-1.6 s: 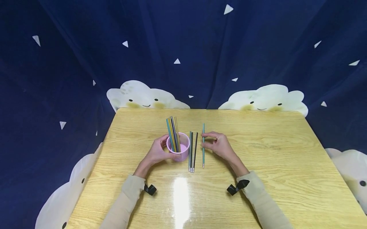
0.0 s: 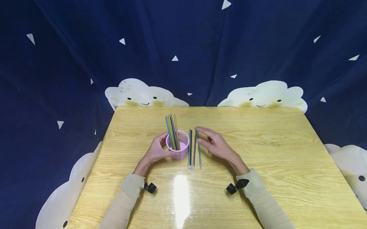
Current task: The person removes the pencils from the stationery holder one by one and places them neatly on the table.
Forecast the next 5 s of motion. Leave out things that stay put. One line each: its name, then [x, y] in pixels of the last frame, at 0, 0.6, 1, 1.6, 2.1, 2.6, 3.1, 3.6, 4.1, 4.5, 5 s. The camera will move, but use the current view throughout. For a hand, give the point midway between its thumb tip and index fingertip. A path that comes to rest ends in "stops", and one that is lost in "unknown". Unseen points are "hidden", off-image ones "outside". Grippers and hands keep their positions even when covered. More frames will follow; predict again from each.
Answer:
yellow pencil: hidden hidden hidden [179, 131] [181, 131] [183, 131] [185, 129] [187, 127] [192, 124] [196, 124] [203, 132]
right hand: [198, 135] [184, 135] [180, 135] [178, 135] [180, 134] [183, 132] [185, 129] [187, 126] [192, 123] [197, 122] [201, 128]

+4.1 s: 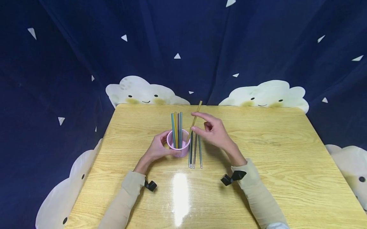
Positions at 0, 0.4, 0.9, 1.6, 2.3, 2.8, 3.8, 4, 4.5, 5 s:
yellow pencil: [193, 123] [198, 123] [204, 131] [208, 138] [204, 143] [204, 144] [204, 148] stops
right hand: [194, 122] [198, 121] [203, 126] [206, 133] [203, 138] [202, 140] [203, 142] [203, 139] [193, 134] [183, 132]

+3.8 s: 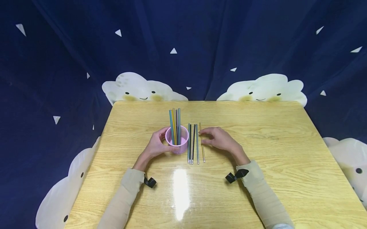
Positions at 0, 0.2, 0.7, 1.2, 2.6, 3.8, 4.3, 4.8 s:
teal pencil: hidden hidden hidden [179, 127] [185, 125] [189, 119] [194, 116] [201, 116]
right hand: [201, 137] [201, 135] [192, 130] [181, 128] [186, 126] [191, 120] [196, 116] [203, 114]

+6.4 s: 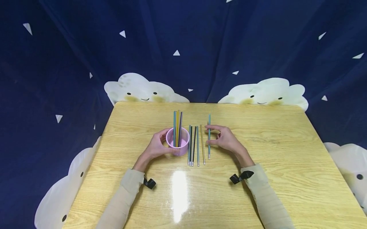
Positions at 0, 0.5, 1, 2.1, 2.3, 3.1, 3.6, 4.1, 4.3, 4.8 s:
teal pencil: [209, 136] [209, 140] [205, 142] [204, 147] stops
dark blue pencil: [180, 129] [180, 129] [180, 129] [180, 129] [180, 129] [180, 129] [180, 129] [180, 129] [181, 129] [187, 126]
right hand: [207, 135] [206, 140] [205, 141] [199, 133] [197, 134] [187, 131] [182, 130] [181, 130] [182, 130] [189, 125]

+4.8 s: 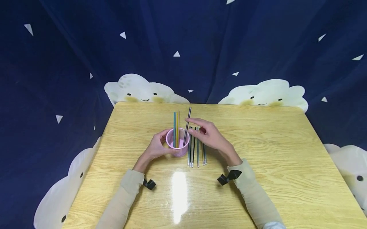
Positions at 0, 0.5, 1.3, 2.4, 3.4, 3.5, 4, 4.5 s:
dark blue pencil: [187, 127] [192, 124] [202, 122] [211, 136] [208, 144] [208, 144] [206, 154] [206, 154]
right hand: [189, 126] [195, 121] [203, 117] [211, 128] [207, 136] [207, 136] [207, 135] [205, 133]

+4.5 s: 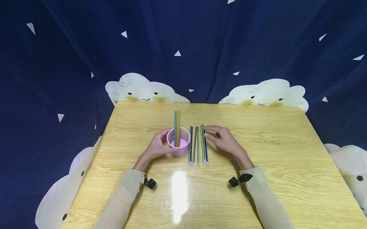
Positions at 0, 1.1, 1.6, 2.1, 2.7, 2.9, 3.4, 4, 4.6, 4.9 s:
yellow pencil: [179, 128] [179, 128] [178, 128] [179, 129] [181, 129] [181, 128] [183, 127] [187, 123] [193, 120] [197, 120]
right hand: [205, 133] [182, 136] [180, 133] [181, 131] [182, 131] [182, 130] [184, 128] [190, 123] [197, 119] [198, 121]

